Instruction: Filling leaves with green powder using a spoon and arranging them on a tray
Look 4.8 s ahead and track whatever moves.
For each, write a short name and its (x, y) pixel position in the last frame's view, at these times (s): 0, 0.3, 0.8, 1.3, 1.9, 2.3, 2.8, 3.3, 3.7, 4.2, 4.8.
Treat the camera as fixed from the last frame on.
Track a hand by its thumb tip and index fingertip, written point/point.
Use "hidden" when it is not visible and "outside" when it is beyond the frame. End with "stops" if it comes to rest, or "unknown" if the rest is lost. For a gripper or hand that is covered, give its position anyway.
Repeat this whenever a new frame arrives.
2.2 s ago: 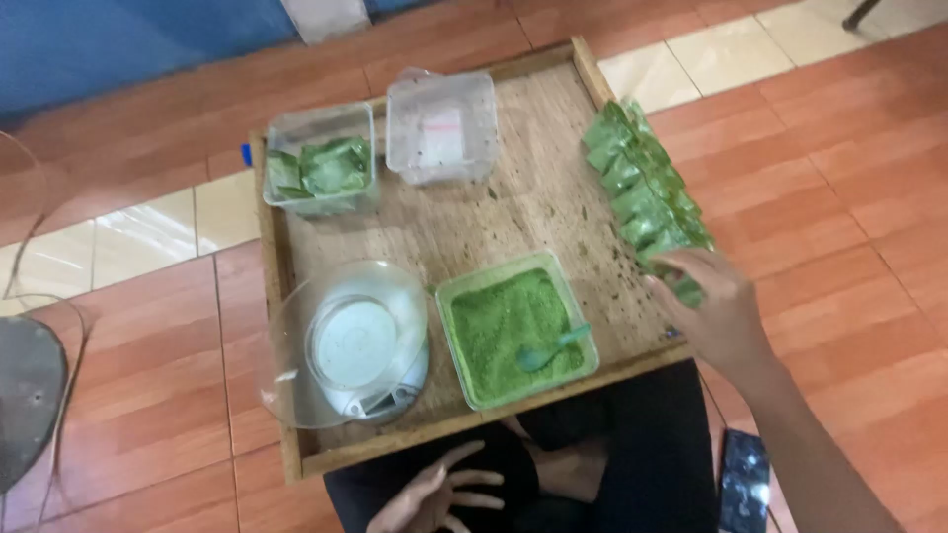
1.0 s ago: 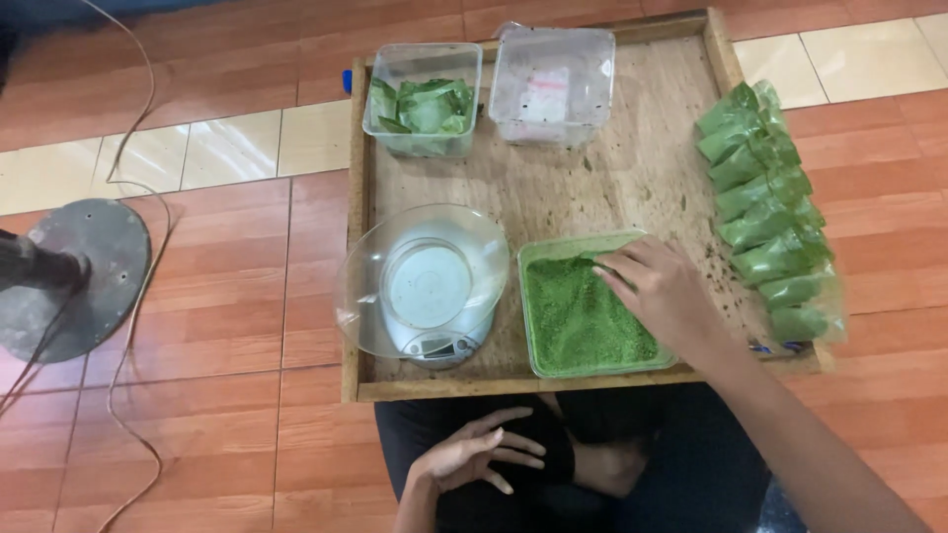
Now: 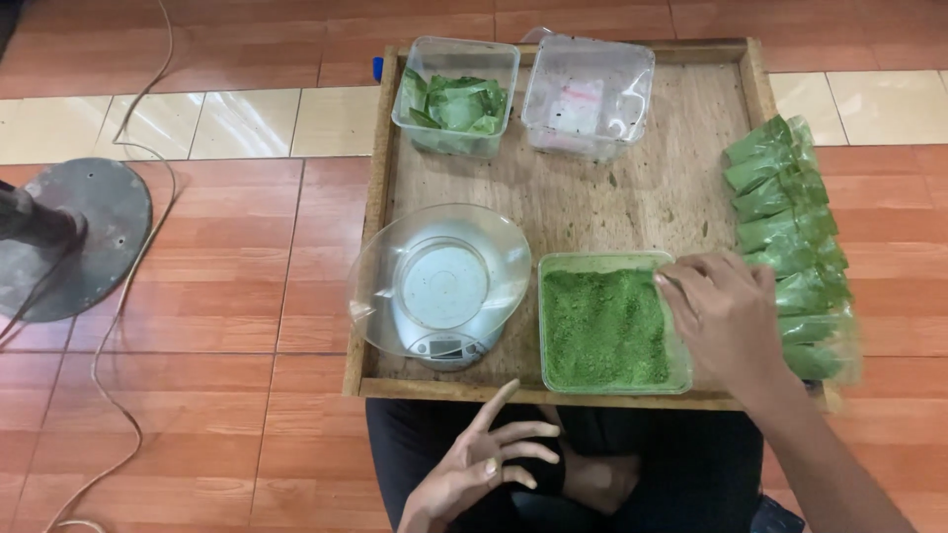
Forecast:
small green plastic spoon: (652, 274) (640, 273) (621, 330) (641, 294) (610, 354) (629, 269) (625, 270) (618, 286) (595, 341) (635, 296) (619, 297)
left hand: (492, 465)/(519, 384) (534, 473)/(544, 383) (553, 473)/(545, 377) (552, 473)/(547, 374) (555, 476)/(548, 377) (555, 473)/(546, 378) (560, 470)/(548, 374) (563, 468)/(546, 374) stops
right hand: (659, 283)/(663, 275) (646, 282)/(650, 275) (628, 326)/(625, 320) (643, 292)/(655, 294) (613, 363)/(615, 351) (619, 274)/(622, 261) (626, 274)/(636, 277) (610, 296)/(614, 295) (602, 352)/(603, 342) (627, 306)/(638, 300) (628, 298)/(631, 288)

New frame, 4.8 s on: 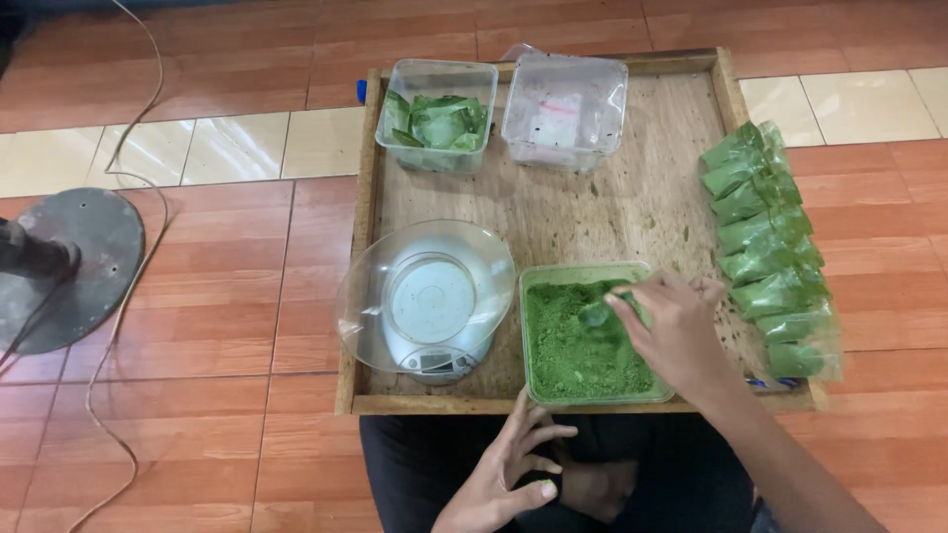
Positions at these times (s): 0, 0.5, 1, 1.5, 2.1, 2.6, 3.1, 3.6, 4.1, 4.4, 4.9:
small green plastic spoon: (601, 308) (583, 298) (569, 349) (558, 286) (561, 346) (565, 296) (563, 303) (585, 365) (582, 377) (562, 380) (577, 346)
left hand: (554, 486)/(528, 388) (560, 487)/(532, 383) (561, 489)/(529, 382) (563, 483)/(529, 380) (560, 487)/(530, 381) (564, 487)/(531, 381) (566, 485)/(536, 378) (563, 483)/(532, 379) (562, 481)/(536, 376) (561, 478)/(536, 373) (565, 468)/(521, 376)
right hand: (611, 308)/(614, 298) (572, 310)/(586, 305) (579, 356)/(579, 345) (559, 286)/(560, 284) (575, 361)/(569, 345) (568, 296)/(574, 306) (558, 310)/(556, 312) (609, 384)/(595, 370) (582, 388)/(573, 376) (570, 385)/(554, 378) (591, 359)/(570, 345)

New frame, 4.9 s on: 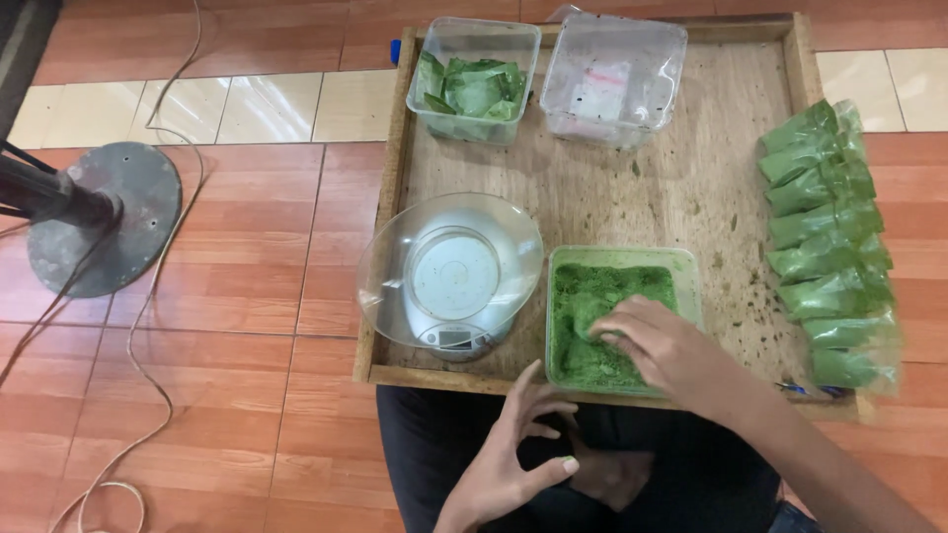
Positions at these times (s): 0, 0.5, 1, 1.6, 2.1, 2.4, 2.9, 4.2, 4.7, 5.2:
small green plastic spoon: (600, 335) (574, 376) (583, 340) (605, 370) (594, 366) (615, 336) (570, 347) (654, 310) (608, 367) (636, 321)
left hand: (576, 460)/(538, 361) (584, 445)/(566, 388) (582, 440)/(566, 385) stops
right hand: (613, 350)/(592, 333) (587, 380)/(567, 371) (616, 342)/(588, 333) (624, 384)/(591, 367) (619, 382)/(588, 364) (628, 340)/(608, 336) (589, 358)/(561, 342) (662, 324)/(645, 305) (628, 380)/(598, 369) (648, 319)/(629, 317)

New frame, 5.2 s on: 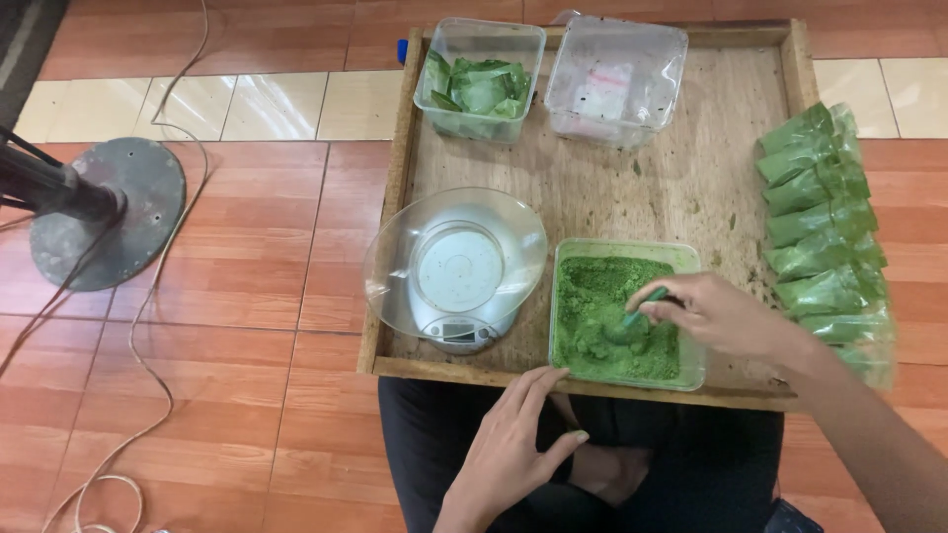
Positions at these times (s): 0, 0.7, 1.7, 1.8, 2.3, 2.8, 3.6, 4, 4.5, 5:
small green plastic spoon: (635, 315) (578, 347) (576, 342) (575, 343) (605, 316) (581, 328) (592, 354) (611, 330) (655, 350) (635, 343)
right hand: (647, 313)/(628, 312) (579, 348)/(565, 346) (575, 352)/(563, 343) (579, 353)/(566, 341) (608, 320)/(597, 314) (582, 334)/(575, 316) (593, 359)/(580, 352) (616, 335)/(602, 331) (657, 357)/(641, 360) (640, 350)/(629, 349)

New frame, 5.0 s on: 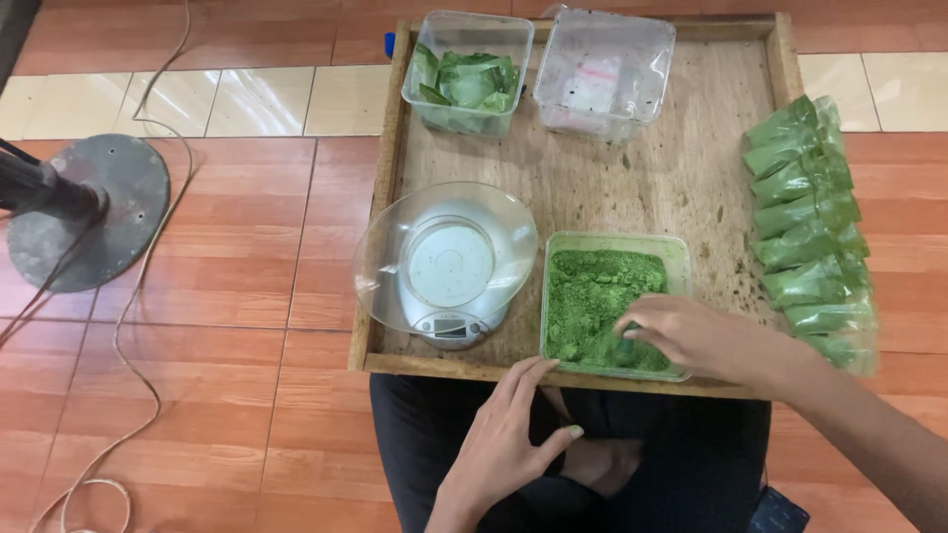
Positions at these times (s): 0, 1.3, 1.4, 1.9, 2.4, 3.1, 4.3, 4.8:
small green plastic spoon: (625, 335) (632, 309) (637, 294) (630, 332) (612, 341) (637, 308) (680, 343) (646, 354)
right hand: (629, 341)/(619, 341) (645, 313)/(628, 302) (651, 304)/(632, 291) (626, 337)/(612, 342) (619, 346)/(604, 337) (649, 323)/(632, 307) (675, 350)/(662, 359) (642, 363)/(642, 364)

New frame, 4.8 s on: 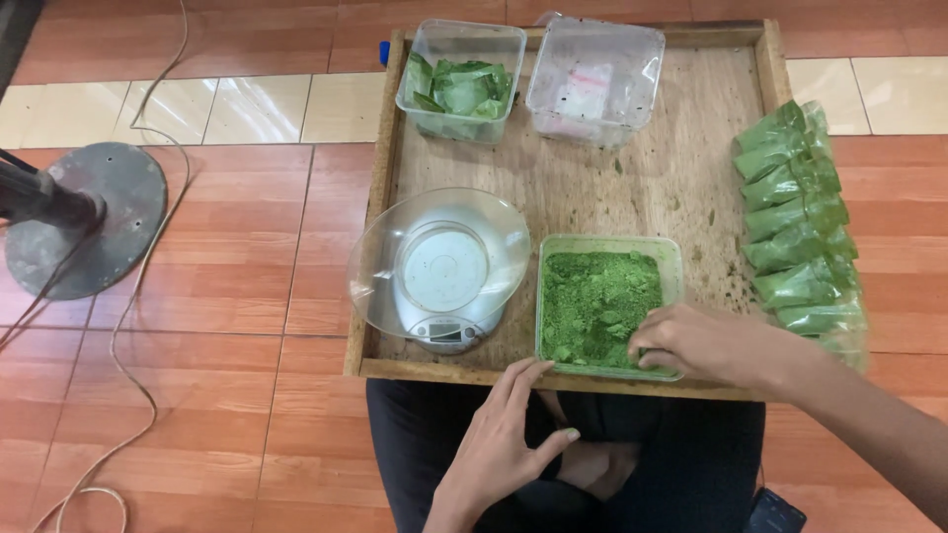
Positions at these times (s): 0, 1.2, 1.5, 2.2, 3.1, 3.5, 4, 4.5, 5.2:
small green plastic spoon: (640, 355) (643, 365) hidden hidden (650, 264) (643, 268) (658, 255) (650, 350) (625, 324)
plastic tub of green powder: (610, 306) (610, 306) (610, 306) (587, 285) (599, 283) (594, 283) (605, 299) (605, 305) (603, 307)
left hand: (574, 432)/(551, 362) (571, 431)/(552, 364) (573, 428)/(550, 359) (571, 412)/(553, 356) (662, 407)/(640, 373) (657, 396)/(634, 336) (652, 415)/(633, 362) (645, 428)/(627, 370) (594, 474)/(598, 426)
right hand: (636, 364)/(636, 365) (641, 373)/(661, 376) (653, 368)/(649, 365) (655, 323)/(636, 326) (648, 282)/(649, 257) (638, 270)/(644, 262) (659, 266)/(663, 257) (648, 354)/(647, 343) (625, 326)/(625, 307)

